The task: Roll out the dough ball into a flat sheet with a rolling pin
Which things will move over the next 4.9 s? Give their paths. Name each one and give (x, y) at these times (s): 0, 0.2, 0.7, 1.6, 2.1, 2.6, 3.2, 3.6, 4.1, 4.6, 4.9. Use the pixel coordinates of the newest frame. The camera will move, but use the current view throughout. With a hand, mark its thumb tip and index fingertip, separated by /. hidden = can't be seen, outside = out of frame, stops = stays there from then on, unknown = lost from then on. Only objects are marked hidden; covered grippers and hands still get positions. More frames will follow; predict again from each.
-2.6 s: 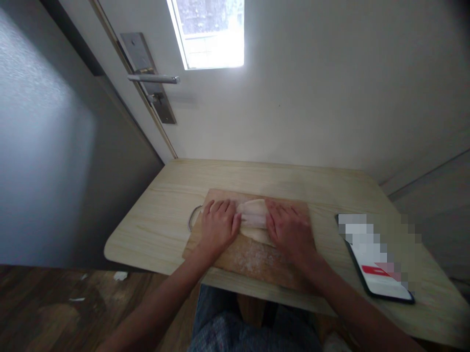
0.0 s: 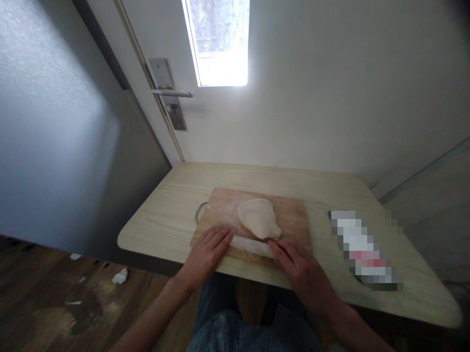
wooden rolling pin: (253, 246) (255, 241) (261, 220) (261, 218) (264, 223) (261, 222) (262, 222) (262, 220) (260, 219) (260, 232) (261, 221)
pale dough: (258, 218) (258, 218) (260, 214) (260, 216) (259, 218) (259, 219) (259, 220) (258, 218) (258, 217) (258, 229) (259, 218)
wooden cutting board with metal handle: (255, 226) (255, 226) (255, 226) (255, 226) (258, 228) (255, 231) (257, 229) (256, 227) (256, 225) (256, 236) (256, 231)
left hand: (226, 249)/(236, 235) (226, 243)/(238, 233) (245, 227)/(239, 223) (243, 207)/(231, 224) (230, 205)/(222, 201) (226, 200)/(221, 198) (219, 205)/(224, 203) (218, 206)/(225, 206) (219, 205)/(223, 209) unknown
right hand: (284, 259)/(270, 244) (288, 247)/(272, 238) (282, 222)/(277, 218) (278, 200)/(280, 206) (299, 202)/(306, 203) (297, 201)/(298, 206) stops

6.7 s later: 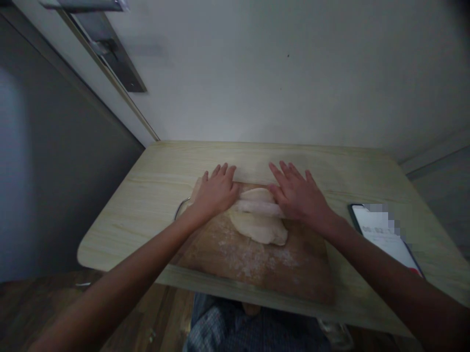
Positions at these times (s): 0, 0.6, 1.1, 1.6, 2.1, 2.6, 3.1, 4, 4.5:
wooden rolling pin: (258, 207) (255, 219) (256, 218) (255, 215) (256, 219) (255, 223) (254, 232) (254, 263) (258, 229)
pale dough: (258, 217) (258, 219) (258, 218) (258, 217) (259, 218) (259, 219) (257, 222) (257, 228) (260, 227)
left hand: (234, 183)/(235, 169) (232, 203)/(232, 183) (233, 207)/(235, 186) (242, 195)/(239, 174) (248, 191)/(239, 169) (245, 196)/(238, 171) (236, 213)/(238, 184) (232, 268)/(235, 238) (234, 240)/(232, 225)
right hand: (270, 187)/(271, 166) (276, 207)/(275, 188) (275, 210)/(270, 188) (265, 207)/(264, 182) unknown

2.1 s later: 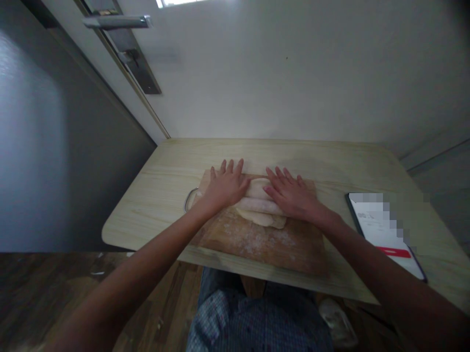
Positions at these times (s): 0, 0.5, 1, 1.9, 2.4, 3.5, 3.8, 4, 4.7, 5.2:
wooden rolling pin: (258, 204) (257, 207) (255, 214) (255, 240) (258, 211) (263, 209) (264, 214) (265, 218) (265, 232) (262, 215)
left hand: (250, 179)/(243, 160) (248, 182)/(242, 161) (240, 198)/(242, 172) (236, 244)/(238, 218) (238, 219)/(236, 208) (242, 200)/(228, 213) (241, 204)/(226, 218) (241, 215)/(231, 221) (247, 253)/(233, 231) (243, 218)/(234, 215)

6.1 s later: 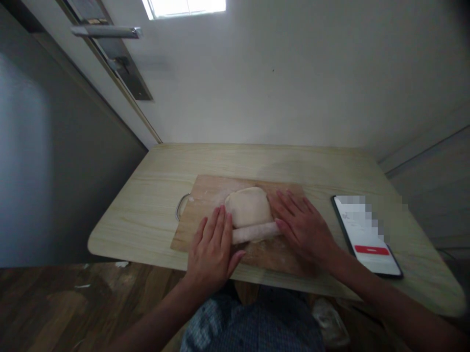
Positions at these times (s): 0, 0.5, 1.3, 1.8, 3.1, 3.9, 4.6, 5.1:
wooden rolling pin: (256, 232) (261, 247) (251, 221) (249, 216) (249, 219) (248, 211) (247, 204) (249, 217)
left hand: (244, 250)/(232, 216) (252, 286)/(239, 251) (235, 231)/(225, 225) (230, 215)/(223, 222) (227, 230)/(225, 222) (226, 205)/(218, 218) (226, 198)/(217, 207) (233, 226)/(223, 222)
right hand: (278, 221)/(270, 200) (287, 253)/(278, 230) (266, 224)/(274, 213) (261, 211)/(272, 208) (272, 216)/(276, 215) (266, 198)/(272, 206) (267, 193)/(272, 201) (267, 223)/(274, 213)

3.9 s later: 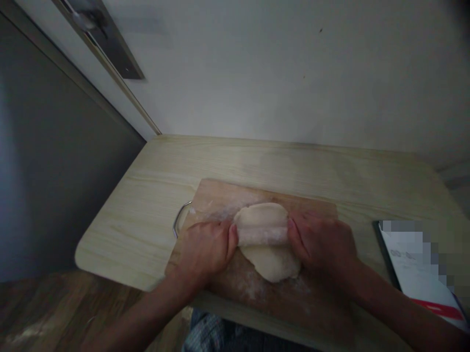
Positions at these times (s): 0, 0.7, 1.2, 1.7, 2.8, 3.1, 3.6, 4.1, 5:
wooden rolling pin: (262, 236) (262, 228) (265, 250) (265, 236) (258, 218) (263, 234) (266, 228) (265, 226) (264, 210)
left hand: (235, 227)/(223, 239) (235, 221)/(223, 224) (243, 264)/(230, 250) (240, 232)/(228, 232) (238, 202)/(224, 211) (243, 234)/(225, 226) (239, 226)/(229, 224) (240, 213)/(229, 218) (238, 193)/(229, 199)
right hand: (289, 223)/(293, 231) (291, 219)/(294, 223) (290, 261)/(297, 243) (285, 239)/(294, 230) (279, 213)/(290, 222) (281, 246)/(291, 231) (285, 244)/(294, 226) (280, 228)/(298, 232) (291, 207)/(296, 212)

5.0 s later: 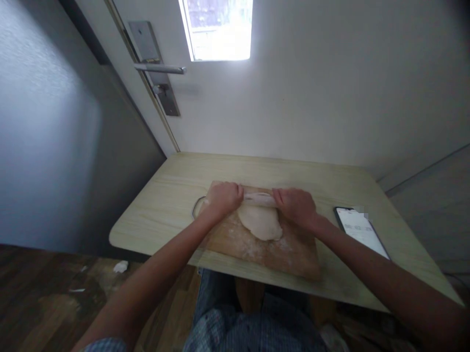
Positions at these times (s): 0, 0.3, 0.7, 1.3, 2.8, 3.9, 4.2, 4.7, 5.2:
wooden rolling pin: (258, 198) (258, 206) (259, 208) (258, 202) (258, 198) (256, 186) (256, 185) (256, 186) (260, 194)
wooden cutting board with metal handle: (258, 226) (258, 226) (258, 226) (258, 226) (258, 226) (258, 226) (258, 226) (258, 226) (255, 235)
left hand: (241, 186)/(233, 194) (243, 204)/(235, 208) (244, 210)/(234, 210) (245, 194)/(233, 204) (243, 190)/(239, 192) (244, 178)/(238, 184) (244, 178)/(238, 184) (244, 178)/(238, 183) (250, 189)/(244, 193)
right hand: (275, 192)/(281, 201) (276, 207)/(278, 209) (274, 213)/(278, 210) (269, 196)/(279, 209) (276, 191)/(274, 183) (270, 174)/(269, 178) (269, 174)/(269, 179) (270, 176)/(270, 182) (273, 192)/(272, 192)

